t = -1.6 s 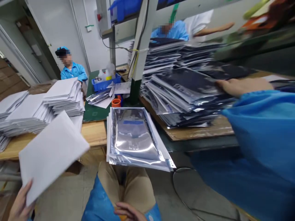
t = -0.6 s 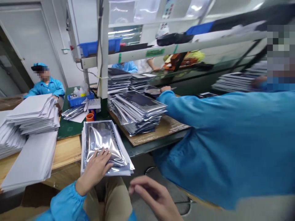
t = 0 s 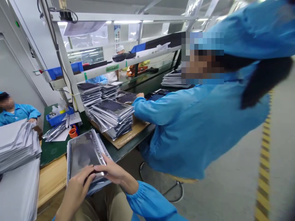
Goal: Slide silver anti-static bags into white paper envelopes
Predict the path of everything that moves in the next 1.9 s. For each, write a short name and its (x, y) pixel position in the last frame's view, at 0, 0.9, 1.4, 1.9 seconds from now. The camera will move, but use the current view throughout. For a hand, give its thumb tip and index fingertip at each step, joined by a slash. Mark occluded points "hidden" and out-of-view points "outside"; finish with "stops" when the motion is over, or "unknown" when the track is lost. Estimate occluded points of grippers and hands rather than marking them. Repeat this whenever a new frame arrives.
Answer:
silver anti-static bag: (84, 157) (108, 176) (124, 189) (116, 199)
white paper envelope: hidden (83, 155) (85, 148) (88, 154)
left hand: (93, 175)/(96, 168) (92, 153)/(96, 148) (90, 167)/(94, 166) (85, 172)/(93, 155)

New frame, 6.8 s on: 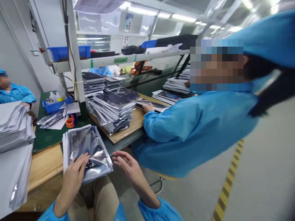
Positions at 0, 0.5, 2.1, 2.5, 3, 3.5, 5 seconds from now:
silver anti-static bag: (88, 152) (88, 155) (121, 189) (113, 169) (100, 210) outside hidden
white paper envelope: hidden hidden (91, 144) (87, 149) (90, 161) (64, 202) outside
left hand: (86, 162)/(90, 157) (70, 161)/(69, 152) (85, 166)/(94, 157) (78, 183)/(76, 190) (91, 202)/(93, 207) outside/(46, 217) outside
right hand: (118, 157)/(115, 154) (99, 167)/(98, 155) outside/(132, 195) (123, 198)/(124, 176) unknown

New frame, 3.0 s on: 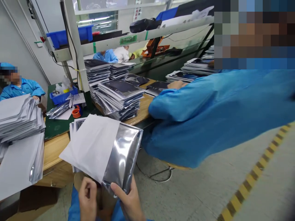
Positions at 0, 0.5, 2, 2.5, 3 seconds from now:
silver anti-static bag: (103, 188) outside hidden hidden hidden
white paper envelope: (91, 146) (72, 180) outside (17, 168) (19, 165)
left hand: (94, 181)/(96, 185) (60, 200)/(59, 191) (5, 192)/(4, 181) (24, 185)/(23, 176) (90, 163)/(90, 153)

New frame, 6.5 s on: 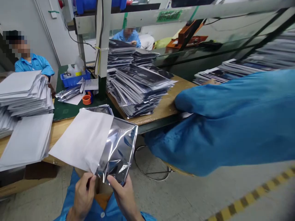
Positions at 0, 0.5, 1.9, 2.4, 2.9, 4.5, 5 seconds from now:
silver anti-static bag: (118, 150) (99, 179) hidden hidden hidden hidden hidden
white paper envelope: (83, 140) (69, 157) (75, 210) (18, 143) (29, 138) stops
silver anti-static bag: hidden (92, 134) (92, 134) (92, 134) (92, 134) (141, 155) (130, 165)
white paper envelope: hidden hidden hidden hidden hidden (83, 124) (92, 108)
left hand: (93, 178)/(94, 183) (58, 181)/(60, 176) outside/(51, 220) (21, 164)/(18, 155) (53, 163)/(51, 158) (73, 118)/(69, 114) (96, 119)/(94, 121)
right hand: (108, 176)/(113, 168) outside/(91, 211) outside/(101, 204) (96, 215)/(93, 204) unknown

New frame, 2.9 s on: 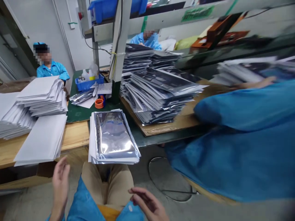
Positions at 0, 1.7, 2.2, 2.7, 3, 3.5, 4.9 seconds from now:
silver anti-static bag: (114, 135) (155, 168) (141, 175) (129, 182) (133, 180) (122, 162) outside
white paper envelope: hidden (96, 126) (107, 111) (109, 127) (105, 129) (98, 133) (81, 185)
left hand: (65, 162)/(63, 156) (87, 119)/(83, 115) (110, 123)/(107, 125) (97, 150)/(102, 140) (91, 149)/(89, 149) (86, 165)/(86, 165) (67, 194)/(69, 194)

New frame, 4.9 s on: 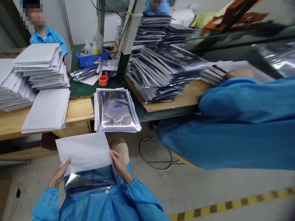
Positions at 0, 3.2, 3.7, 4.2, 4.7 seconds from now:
silver anti-static bag: (90, 179) (60, 110) (42, 104) (17, 95) outside
white paper envelope: (84, 152) (39, 113) (32, 110) (14, 111) outside
left hand: (71, 159)/(72, 159) (55, 124)/(53, 118) (46, 126)/(48, 120) unknown
right hand: (111, 149)/(108, 150) (60, 118)/(62, 118) (43, 114)/(50, 114) (30, 80)/(35, 75) (34, 76)/(38, 79)

